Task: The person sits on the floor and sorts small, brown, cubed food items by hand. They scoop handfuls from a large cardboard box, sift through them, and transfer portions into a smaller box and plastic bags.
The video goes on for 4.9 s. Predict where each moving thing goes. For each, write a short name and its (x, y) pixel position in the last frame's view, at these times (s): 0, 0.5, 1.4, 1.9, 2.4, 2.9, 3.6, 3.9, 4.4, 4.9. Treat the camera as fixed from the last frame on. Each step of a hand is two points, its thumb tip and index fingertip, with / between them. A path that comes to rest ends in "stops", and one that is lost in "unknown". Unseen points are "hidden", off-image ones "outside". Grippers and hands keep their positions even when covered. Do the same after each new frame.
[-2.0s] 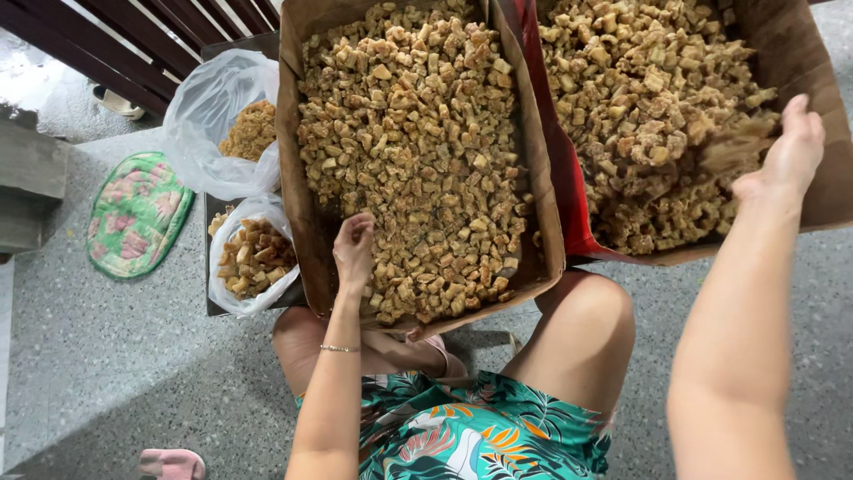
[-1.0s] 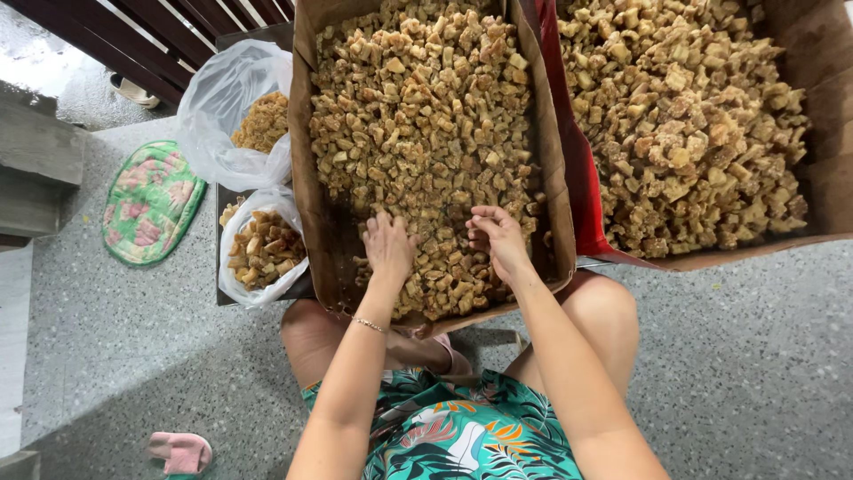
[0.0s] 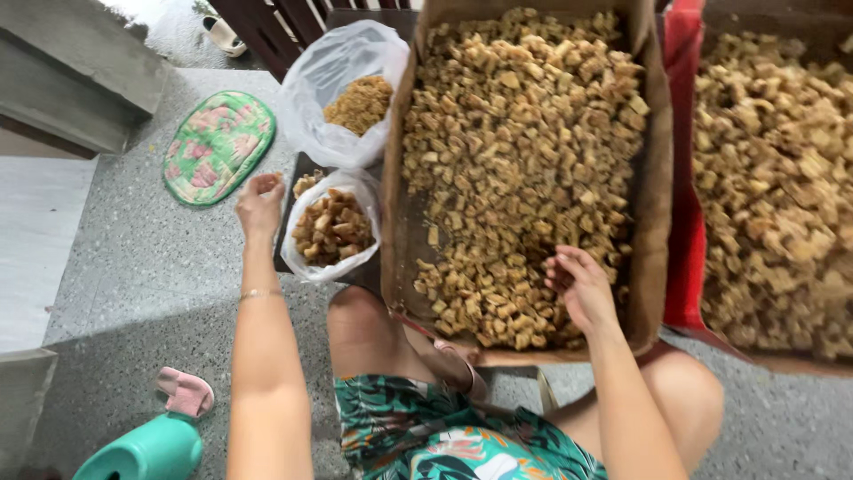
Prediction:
handful of brown food cubes: (560, 276) (553, 276) (537, 270) (561, 273) (562, 272) (562, 274) stops
small brown food piece: (271, 181) (306, 183) stops
pale tan food cube: hidden hidden hidden (466, 252) (474, 257) (483, 263) (305, 208) (311, 230) hidden hidden
left hand: (282, 182)/(274, 174) (298, 177)/(287, 168) (485, 244)/(489, 224) (460, 259)/(465, 248) (463, 259)/(466, 247) (480, 263)/(478, 260) (300, 214)/(298, 209) (311, 228)/(307, 225) (462, 306)/(448, 262) (532, 338)/(527, 300)
right hand: (564, 258)/(561, 250) (560, 258)/(556, 251) (561, 251)/(541, 251) (572, 250)/(561, 248) (568, 252)/(561, 248) (567, 253)/(560, 248) (569, 257)/(564, 250) (570, 257)/(563, 250) (573, 256)/(567, 254) (573, 256)/(570, 252)

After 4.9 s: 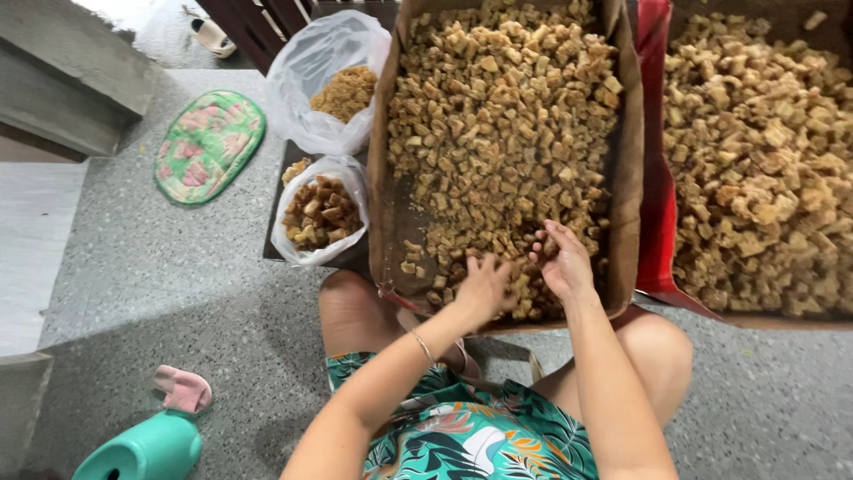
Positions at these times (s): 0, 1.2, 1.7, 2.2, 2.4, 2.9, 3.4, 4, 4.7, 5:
handful of brown food cubes: (548, 248) (533, 240) (524, 241) (572, 268) (592, 282) (576, 270) (539, 247) (573, 230) stops
left hand: (515, 309)/(511, 272) (501, 219)/(512, 209) (503, 215)/(518, 210) (561, 248)/(549, 245) (578, 262)/(569, 264) (567, 234)/(575, 228) (518, 212)/(527, 201) (473, 246)/(475, 240) (459, 231)/(469, 217) (426, 283)/(418, 249)
right hand: (553, 227)/(550, 224) (565, 213)/(533, 215) (554, 215)/(524, 217) (558, 262)/(553, 254) (581, 275)/(575, 269) (609, 252)/(575, 244) (578, 227)/(539, 219) (613, 218)/(581, 194) (613, 220)/(575, 199) (612, 217)/(574, 196)

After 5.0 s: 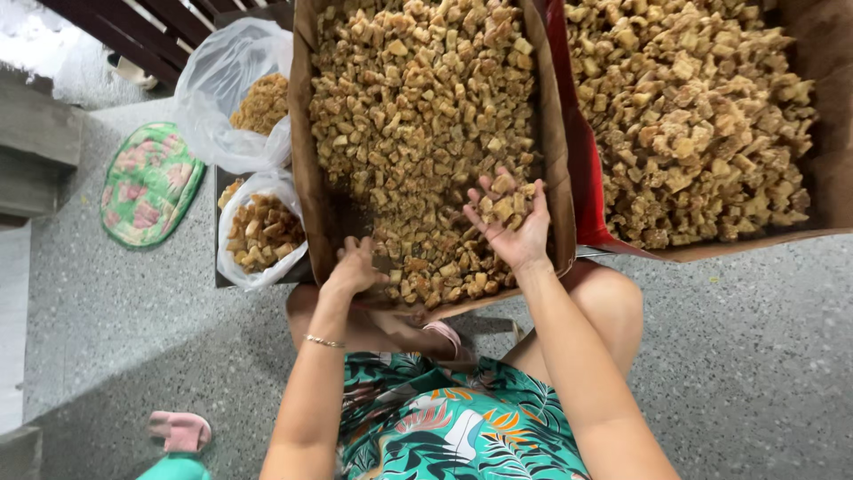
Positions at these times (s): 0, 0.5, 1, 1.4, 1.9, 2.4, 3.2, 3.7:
left hand: (383, 280)/(369, 248) (377, 249)/(381, 244) (399, 245)/(390, 233) (505, 300)/(500, 284) (668, 369)/(673, 343) (498, 181)/(495, 161) (462, 206)/(468, 195) (489, 227)/(489, 217)
right hand: (540, 181)/(500, 168) (539, 184)/(502, 171) (539, 184)/(502, 171) (552, 181)/(516, 169) (542, 192)/(508, 184) (549, 182)/(512, 165) (554, 181)/(514, 162) (558, 186)/(520, 163)

